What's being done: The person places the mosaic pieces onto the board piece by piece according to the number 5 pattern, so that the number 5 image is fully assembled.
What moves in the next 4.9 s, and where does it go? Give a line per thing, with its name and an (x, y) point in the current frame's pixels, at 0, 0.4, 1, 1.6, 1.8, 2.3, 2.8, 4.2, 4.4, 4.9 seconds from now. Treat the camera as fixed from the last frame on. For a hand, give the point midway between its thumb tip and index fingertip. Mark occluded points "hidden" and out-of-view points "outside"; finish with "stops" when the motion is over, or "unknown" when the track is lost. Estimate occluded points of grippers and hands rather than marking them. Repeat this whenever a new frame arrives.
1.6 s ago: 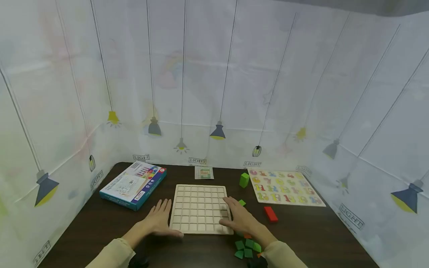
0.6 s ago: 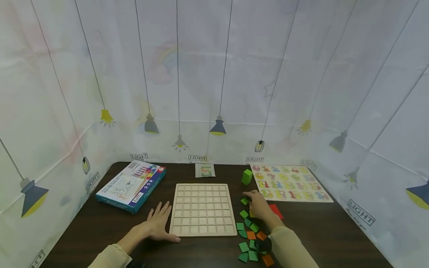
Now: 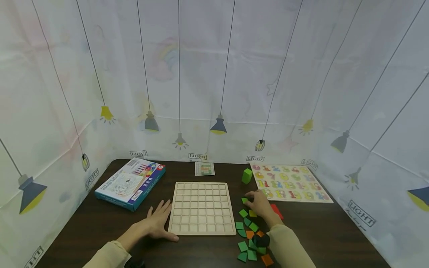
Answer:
light green square tile: (245, 200) (246, 200) (237, 192) (218, 191) stops
right hand: (252, 198) (253, 198) (243, 190) (225, 189) (223, 188) (223, 190) (224, 186) (251, 205) (251, 207) (248, 208)

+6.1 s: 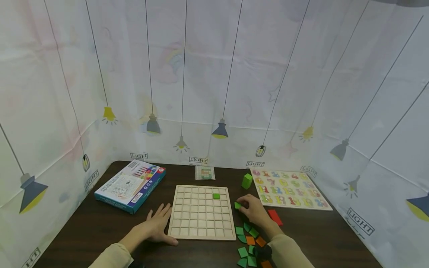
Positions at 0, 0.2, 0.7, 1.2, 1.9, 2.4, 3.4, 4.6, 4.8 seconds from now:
light green square tile: (237, 205) (233, 200) (220, 196) (211, 194) stops
right hand: (244, 203) (240, 198) (228, 192) (219, 191) (217, 192) (218, 192) (248, 211) (260, 226) (259, 226)

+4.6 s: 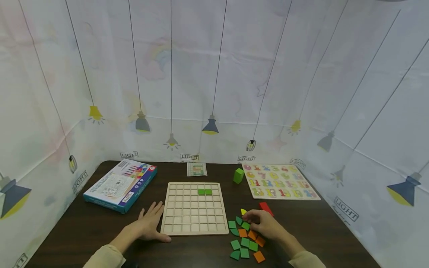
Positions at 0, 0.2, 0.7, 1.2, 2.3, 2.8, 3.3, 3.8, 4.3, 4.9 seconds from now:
light green square tile: (246, 226) (246, 225) (245, 223) (244, 219) (213, 197) (200, 192) (195, 191) stops
right hand: (251, 219) (251, 219) (252, 218) (251, 214) (221, 193) (208, 188) (203, 187) (202, 187) (202, 187) (215, 187)

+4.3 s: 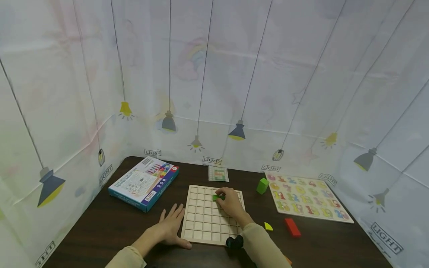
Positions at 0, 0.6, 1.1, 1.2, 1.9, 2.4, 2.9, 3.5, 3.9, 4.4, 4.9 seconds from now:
dark green quarter-circle tile: (262, 235) (262, 235) (262, 235) (262, 235) (262, 235) (264, 234) (260, 231) (257, 224) (245, 214) (232, 206) (221, 199)
right hand: (223, 193) (238, 195) (251, 207) (254, 210) (266, 224) (271, 227) (265, 226) (263, 219) (253, 209) (240, 202) (229, 195)

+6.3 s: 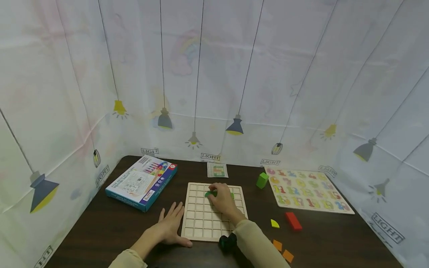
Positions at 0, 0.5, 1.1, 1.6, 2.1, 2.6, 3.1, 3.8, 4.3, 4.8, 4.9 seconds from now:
orange square tile: (277, 246) (277, 246) (277, 246) (277, 246) (277, 246) (277, 246) (277, 243) (275, 240) (258, 222) (237, 208) (234, 206)
right hand: (216, 189) (221, 190) (234, 194) (250, 204) (264, 216) (281, 234) (283, 239) (282, 234) (265, 217) (245, 203) (242, 201)

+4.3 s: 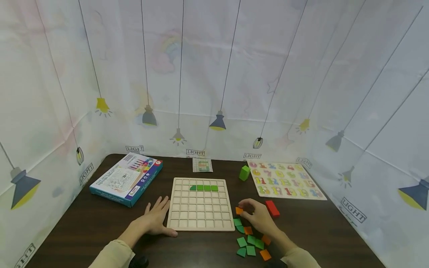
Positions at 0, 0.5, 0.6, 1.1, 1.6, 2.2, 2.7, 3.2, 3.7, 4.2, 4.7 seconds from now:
orange square tile: (239, 211) (220, 199) (217, 197) (204, 194) (194, 193) stops
right hand: (246, 206) (227, 194) (225, 193) (211, 189) (201, 188) (201, 188) (202, 188) (213, 192) (232, 199) (252, 213) (266, 225)

